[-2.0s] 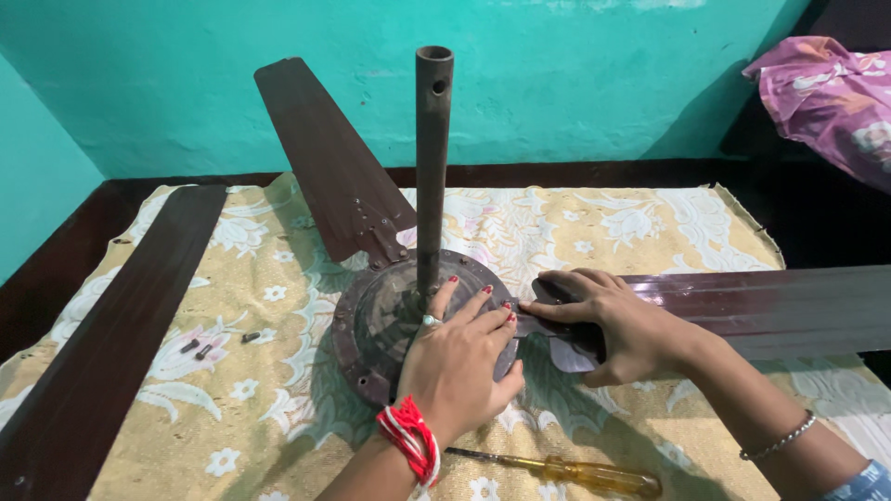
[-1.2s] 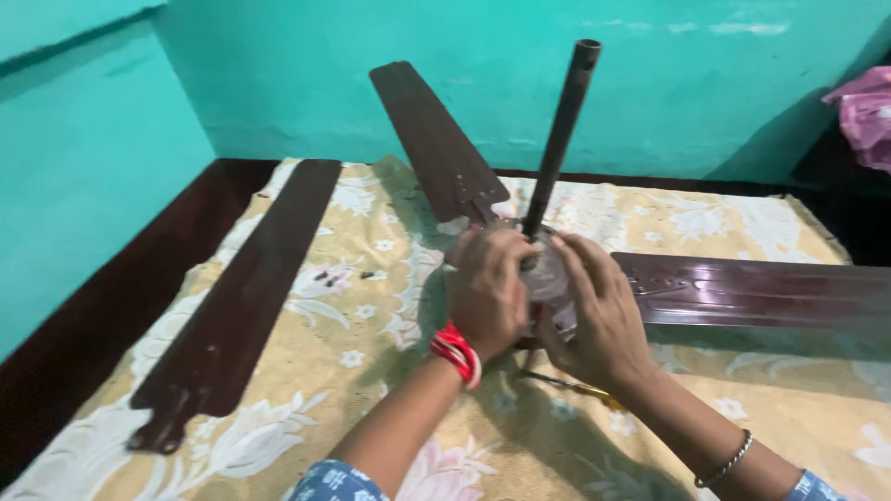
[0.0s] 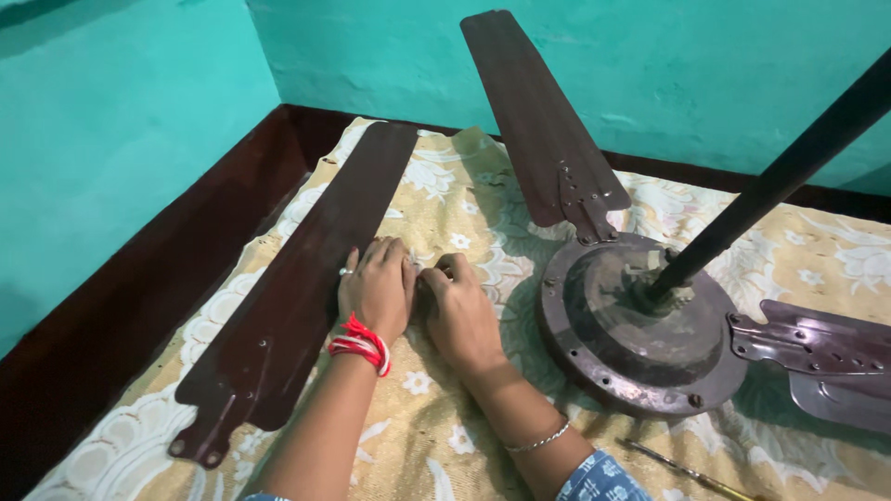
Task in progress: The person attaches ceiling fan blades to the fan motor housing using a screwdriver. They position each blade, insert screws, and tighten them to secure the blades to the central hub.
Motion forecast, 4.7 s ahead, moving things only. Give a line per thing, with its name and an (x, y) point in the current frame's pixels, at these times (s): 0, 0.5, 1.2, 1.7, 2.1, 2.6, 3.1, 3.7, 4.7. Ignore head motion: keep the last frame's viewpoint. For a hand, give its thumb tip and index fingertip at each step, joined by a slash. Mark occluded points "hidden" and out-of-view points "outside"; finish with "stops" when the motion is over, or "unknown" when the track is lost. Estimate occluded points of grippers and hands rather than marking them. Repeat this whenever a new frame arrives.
yellow-handled screwdriver: (717, 486) (717, 486) (717, 486) (717, 486) (717, 486) outside (728, 435) (761, 200) (766, 240)
left hand: (408, 261)/(402, 244) (416, 266)/(422, 250) (569, 255)/(552, 201) (796, 350)/(833, 330) (790, 349)/(810, 344) outside/(768, 481) (772, 485)/(733, 448) outside/(865, 212) (869, 284)/(843, 227)
right hand: (440, 302)/(424, 275) (445, 302)/(441, 281) (837, 368)/(835, 341) (802, 361)/(802, 341) (808, 372)/(786, 349) (789, 362)/(779, 335) (778, 363)/(771, 336) (781, 360)/(779, 334) (777, 355)/(777, 334)

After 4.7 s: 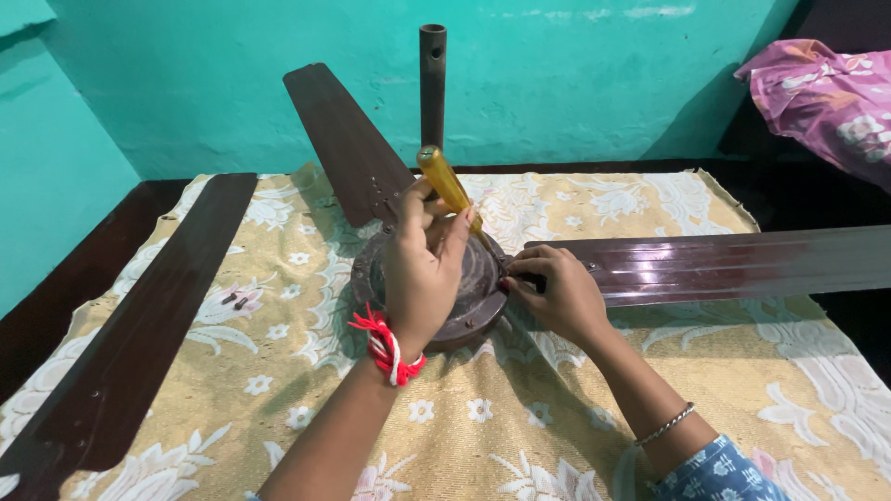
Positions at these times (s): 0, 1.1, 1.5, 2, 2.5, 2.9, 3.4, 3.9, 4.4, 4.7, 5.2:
yellow-handled screwdriver: (461, 203) (503, 189) (515, 180) (494, 172) (492, 183) (494, 195) (496, 220) (516, 180) stops
left hand: (466, 213)/(444, 181) (512, 193)/(498, 148) (537, 175)/(513, 121) (520, 170)/(498, 81) (514, 182)/(493, 99) (517, 197)/(496, 120) (517, 230)/(502, 163) (545, 168)/(545, 96) (549, 148)/(555, 77) (532, 146)/(531, 89) (543, 146)/(548, 80)

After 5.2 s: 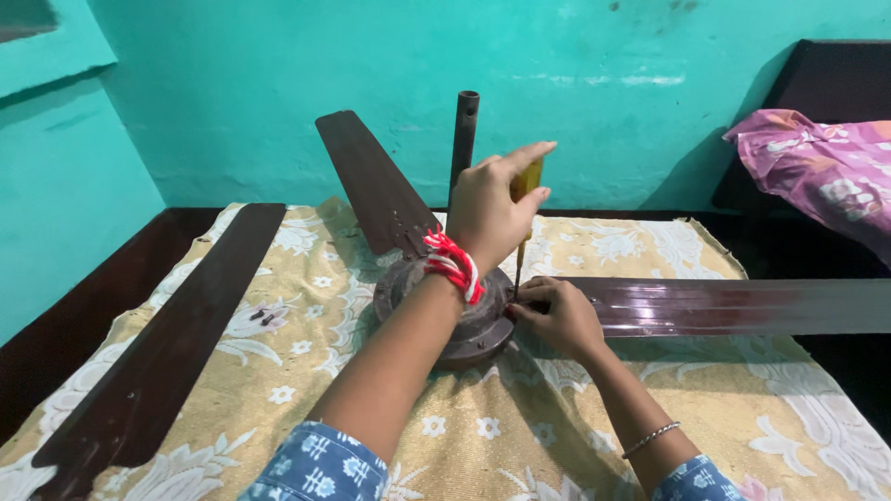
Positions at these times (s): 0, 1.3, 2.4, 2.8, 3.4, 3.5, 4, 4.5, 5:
left hand: (547, 190)/(552, 137) (568, 201)/(556, 159) (555, 188)/(568, 149) (531, 141)/(542, 179) (523, 136)/(535, 178) (505, 135)/(516, 180) (551, 136)/(553, 162) (553, 149)/(552, 173) (522, 138)/(536, 181)

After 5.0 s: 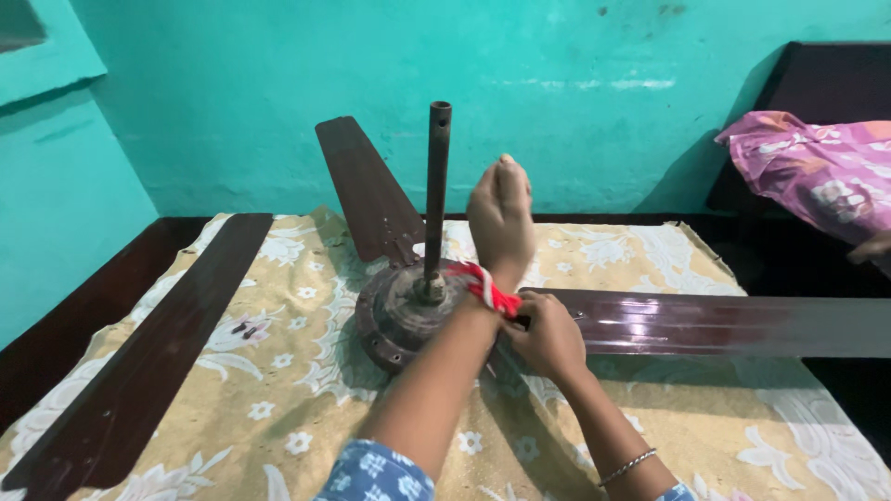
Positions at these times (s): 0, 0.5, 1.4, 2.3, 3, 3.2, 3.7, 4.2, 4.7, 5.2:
left hand: (505, 152)/(521, 194) (543, 163)/(558, 183) (500, 162)/(523, 199) (526, 167)/(540, 210) (488, 163)/(516, 177) (503, 158)/(525, 198) (514, 171)/(531, 193) (553, 158)/(549, 194) (516, 160)/(523, 194) (527, 160)/(526, 199)

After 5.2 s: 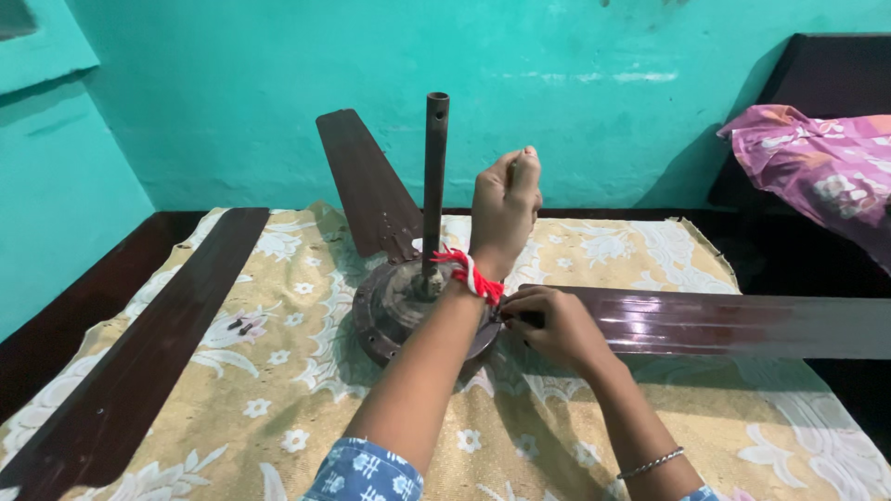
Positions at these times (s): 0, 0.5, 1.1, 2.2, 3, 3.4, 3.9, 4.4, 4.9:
yellow-handled screwdriver: hidden (512, 249) (526, 206) hidden hidden (527, 229) (526, 239) (524, 250) (505, 251)
left hand: (531, 151)/(530, 192) (533, 148)/(527, 194) (550, 164)/(541, 210) (518, 145)/(527, 192) (530, 152)/(534, 164) (569, 151)/(543, 188) (535, 151)/(531, 163) (582, 141)/(559, 187) (515, 198)/(513, 189)
right hand: (514, 326)/(503, 306) (510, 329)/(504, 308) (519, 331)/(521, 313) (520, 326)/(516, 313) (519, 325)/(508, 311) (509, 321)/(502, 306) (517, 321)/(509, 305) (514, 321)/(506, 305) (517, 328)/(509, 312)

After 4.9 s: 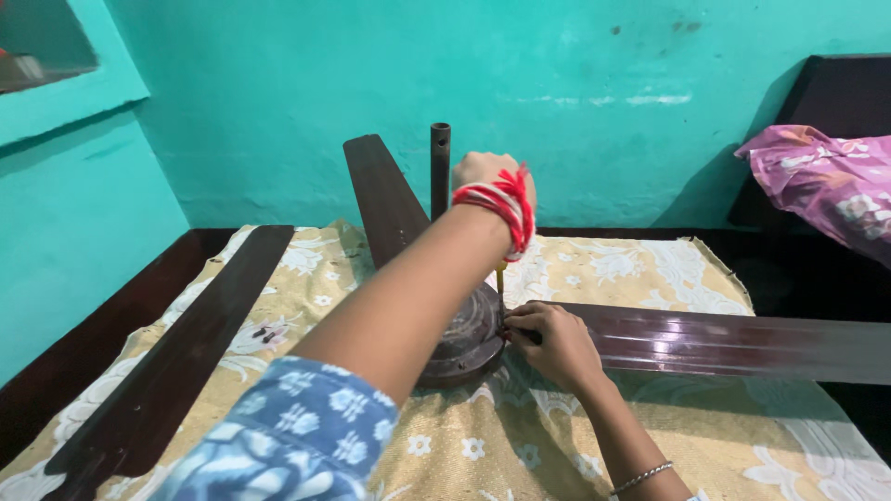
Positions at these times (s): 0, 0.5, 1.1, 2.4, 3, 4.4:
yellow-handled screwdriver: (500, 262) (520, 247) (487, 251) (496, 257) (493, 267) (471, 266)
left hand: (509, 212)/(508, 203) (568, 221)/(516, 210) (483, 254)/(469, 234) (476, 253)/(492, 238) (487, 272)/(480, 246) (461, 261)/(465, 246)
right hand: (511, 337)/(505, 322) (510, 334)/(505, 321) (510, 336)/(503, 322) (513, 349)/(504, 321) (570, 377)/(529, 309) (564, 378)/(530, 312)

